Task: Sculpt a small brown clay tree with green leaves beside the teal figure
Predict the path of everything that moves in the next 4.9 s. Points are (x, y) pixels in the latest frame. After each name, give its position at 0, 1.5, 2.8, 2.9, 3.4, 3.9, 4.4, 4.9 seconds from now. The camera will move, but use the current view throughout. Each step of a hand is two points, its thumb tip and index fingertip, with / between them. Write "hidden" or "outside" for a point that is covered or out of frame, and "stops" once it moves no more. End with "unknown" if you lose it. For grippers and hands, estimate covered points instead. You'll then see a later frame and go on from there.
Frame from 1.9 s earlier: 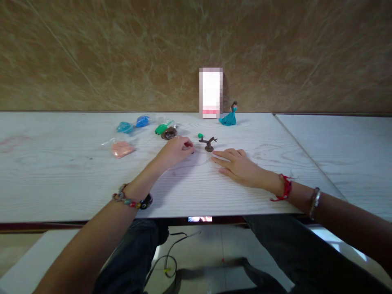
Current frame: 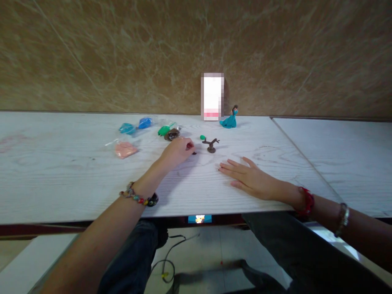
small brown clay branch: hidden (216, 136) (211, 139) (211, 139) (210, 139) (210, 138) (209, 139) (195, 156)
left hand: (194, 148)/(193, 150) (194, 148)/(194, 149) (211, 143)/(206, 144) (210, 144)/(205, 144) (211, 144)/(206, 145) (202, 149)/(198, 144) (202, 147)/(200, 143) (181, 140)/(181, 141)

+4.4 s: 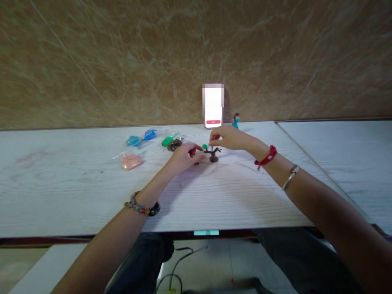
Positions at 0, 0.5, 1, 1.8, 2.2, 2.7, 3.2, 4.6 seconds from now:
small brown clay branch: (212, 148) (198, 166) (196, 164) hidden hidden hidden (233, 167) hidden
left hand: (205, 157)/(203, 152) (184, 150)/(184, 151) (172, 144)/(171, 144) (174, 140)/(176, 143) (188, 145)/(190, 148) (194, 151)/(194, 153) (193, 154)/(193, 157) (192, 157)/(193, 160)
right hand: (209, 145)/(210, 146) (202, 164)/(199, 167) (195, 166)/(195, 166) (192, 171)/(188, 171) (233, 169)/(225, 168) (238, 176)/(225, 167) (236, 182)/(224, 169) (235, 187)/(221, 174)

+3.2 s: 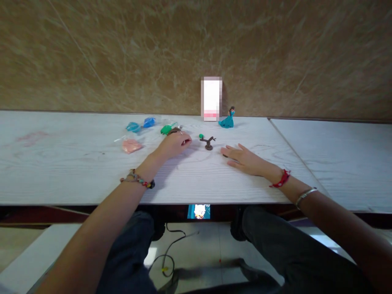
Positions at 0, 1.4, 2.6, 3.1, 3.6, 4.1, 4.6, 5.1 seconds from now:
small brown clay branch: (225, 156) hidden (223, 155) (214, 130) (208, 135) (207, 136) (207, 136) (208, 128)
left hand: (190, 143)/(190, 146) (189, 146)/(189, 149) (189, 145)/(190, 148) (189, 145)/(191, 148) (190, 146)/(192, 148) (190, 146)/(192, 148) (190, 146)/(192, 149) (203, 147)/(202, 141)
right hand: (227, 168)/(217, 157) (226, 172)/(214, 161) (223, 157)/(221, 157) (214, 131)/(216, 130) (208, 137)/(208, 136) (208, 138)/(206, 137) (207, 137)/(206, 136) (207, 132)/(207, 128)

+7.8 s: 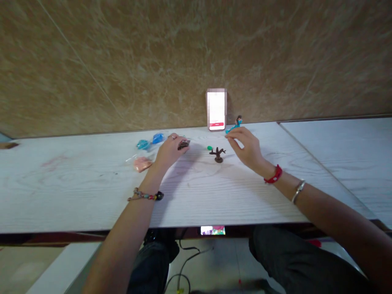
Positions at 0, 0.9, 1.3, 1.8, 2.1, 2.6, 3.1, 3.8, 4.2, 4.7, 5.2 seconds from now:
plastic bag of brown clay: (183, 145) (194, 164) (199, 172) (199, 171) (202, 173) (203, 177) (201, 174) (196, 177) (182, 156) (180, 154) (177, 151)
brown clay strip: hidden hidden hidden hidden hidden (211, 173) (211, 171) (209, 174) (222, 142) (221, 140) (220, 154)
left hand: (189, 148)/(187, 143) (188, 169)/(191, 165) (194, 175)/(194, 170) (196, 176)/(193, 171) (200, 176)/(197, 170) (202, 178)/(197, 172) (201, 177)/(195, 171) (195, 178)/(190, 172) (183, 158)/(182, 155) (198, 143)/(198, 142) (216, 157)/(213, 154)
right hand: (228, 141)/(223, 142) (208, 167)/(204, 165) (205, 172)/(202, 169) (206, 178)/(199, 170) (207, 179)/(202, 173) (206, 178)/(205, 176) (206, 175)/(208, 174) (207, 176)/(210, 180) (228, 140)/(223, 137) (223, 141)/(222, 141) (215, 159)/(211, 155)

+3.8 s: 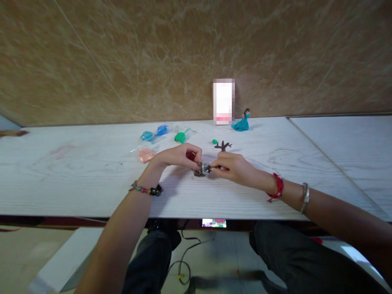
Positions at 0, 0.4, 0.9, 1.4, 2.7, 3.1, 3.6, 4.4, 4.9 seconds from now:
plastic bag of brown clay: (202, 170) (187, 149) (184, 146) (181, 142) (181, 142) (181, 142) (181, 142) (181, 142) hidden
brown clay strip: (214, 167) (229, 135) (228, 133) (226, 147) (223, 149) (231, 145) (232, 143) hidden hidden
left hand: (199, 171)/(194, 165) (188, 151)/(186, 147) (204, 136)/(203, 134) (222, 150)/(219, 147) (223, 153)/(222, 156) (219, 150)/(217, 155) (200, 156)/(202, 157) (195, 148)/(205, 147) (195, 144)/(200, 146)
right hand: (212, 169)/(214, 173) (236, 132)/(230, 129) (230, 133)/(229, 133) (221, 152)/(217, 148) (224, 152)/(221, 152) (232, 145)/(229, 148) (234, 143)/(227, 145) (221, 168)/(221, 169) (226, 171)/(224, 173)

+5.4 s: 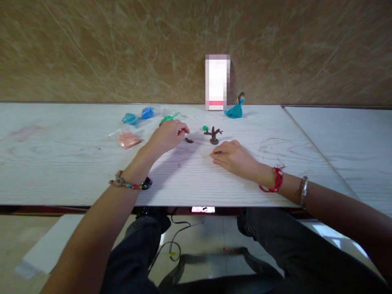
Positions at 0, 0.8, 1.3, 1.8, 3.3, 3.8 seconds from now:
brown clay strip: hidden hidden hidden (229, 150) hidden (229, 130)
left hand: (182, 132)/(189, 134) (180, 131)/(186, 135) (180, 133)/(186, 136) (180, 133)/(185, 136) (182, 134)/(187, 138) (203, 129)/(202, 123)
right hand: (214, 162)/(212, 161) (218, 159)/(217, 161) (222, 156)/(221, 158) (225, 154)/(222, 155) (225, 157)/(222, 157) (226, 133)/(222, 130)

